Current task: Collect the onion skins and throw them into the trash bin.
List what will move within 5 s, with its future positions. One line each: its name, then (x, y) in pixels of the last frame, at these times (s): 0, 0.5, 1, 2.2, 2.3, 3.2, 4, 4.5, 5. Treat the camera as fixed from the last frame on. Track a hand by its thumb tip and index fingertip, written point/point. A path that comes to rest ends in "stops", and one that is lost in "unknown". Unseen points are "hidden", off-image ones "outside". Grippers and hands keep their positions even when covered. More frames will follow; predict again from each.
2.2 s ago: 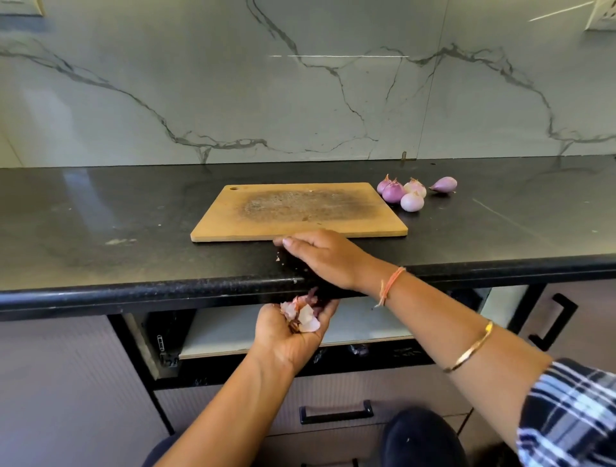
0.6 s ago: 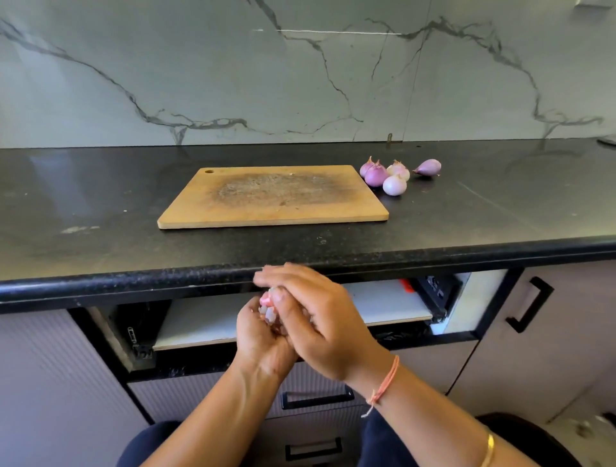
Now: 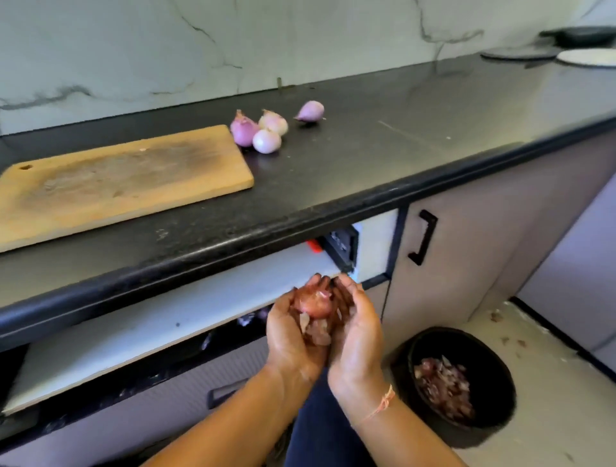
handful of onion skins: (318, 310) (471, 333) (467, 347) hidden hidden hidden hidden hidden hidden
small pink onion: (237, 124) (237, 124) (237, 124) (237, 124) (237, 124) (237, 124) (226, 119) (94, 118) (50, 152)
cream-white onion: (273, 123) (273, 123) (273, 123) (273, 123) (273, 123) (273, 123) (261, 124) (150, 91) (78, 146)
left hand: (304, 286)/(326, 276) (468, 299)/(487, 314) (470, 282)/(469, 287) (419, 195)/(437, 170) (388, 169)/(406, 134) (176, 96)/(180, 85) (230, 130)/(237, 111) (107, 126)/(99, 103) (64, 152)/(52, 127)
right hand: (343, 281)/(327, 275) (479, 325)/(477, 317) (526, 320)/(498, 338) (477, 176)/(474, 160) (445, 137)/(444, 116) (242, 87)/(247, 95) (248, 113)/(252, 115) (143, 80)/(147, 74) (68, 134)/(77, 130)

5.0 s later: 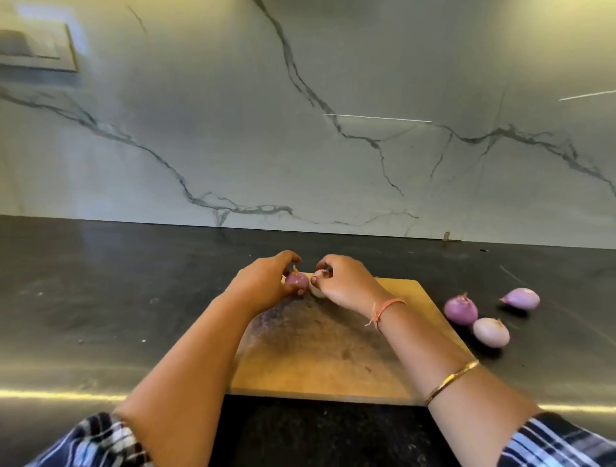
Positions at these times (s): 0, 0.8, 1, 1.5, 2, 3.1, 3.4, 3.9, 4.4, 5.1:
round purple onion: (460, 310) (460, 310) (460, 310) (460, 310) (452, 299) (297, 290) (300, 291) (295, 293) stops
pale pink round onion: (491, 332) (491, 332) (491, 332) (491, 332) (487, 319) (325, 302) stops
oval lilac onion: (522, 299) (522, 299) (522, 299) (522, 299) (522, 299) (522, 299) (522, 299) (515, 300) (509, 301) (342, 276)
left hand: (305, 285)/(301, 259) (321, 270)/(313, 230) (377, 269)/(375, 238) (470, 323)/(467, 276) (459, 309)/(454, 261) (313, 304)/(291, 247) (314, 294)/(289, 242) (315, 266)/(310, 245) (275, 261)/(273, 250) (274, 256)/(272, 246)
right hand: (315, 272)/(315, 265) (343, 272)/(347, 259) (419, 280)/(417, 272) (490, 327)/(487, 318) (488, 315)/(476, 309) (322, 300)/(323, 282) (341, 287)/(348, 274) (494, 295)/(484, 276) (513, 312)/(505, 299) (336, 292)/(330, 263)

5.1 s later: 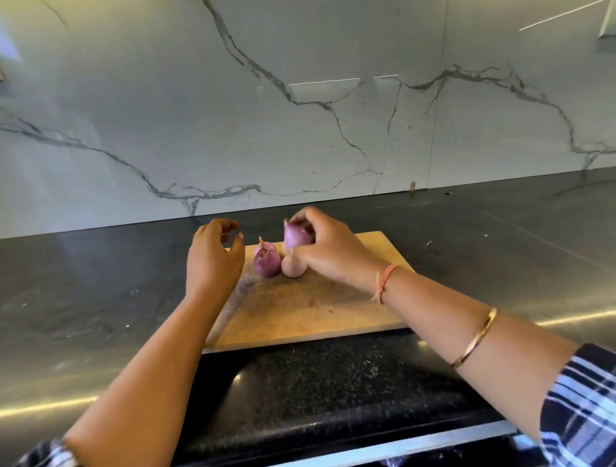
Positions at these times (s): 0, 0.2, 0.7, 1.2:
oval lilac onion: (297, 235) (276, 258) (276, 274) (275, 274)
right hand: (293, 250)/(285, 225) (278, 265)/(265, 247) (273, 281)/(276, 253) (274, 281)/(277, 239)

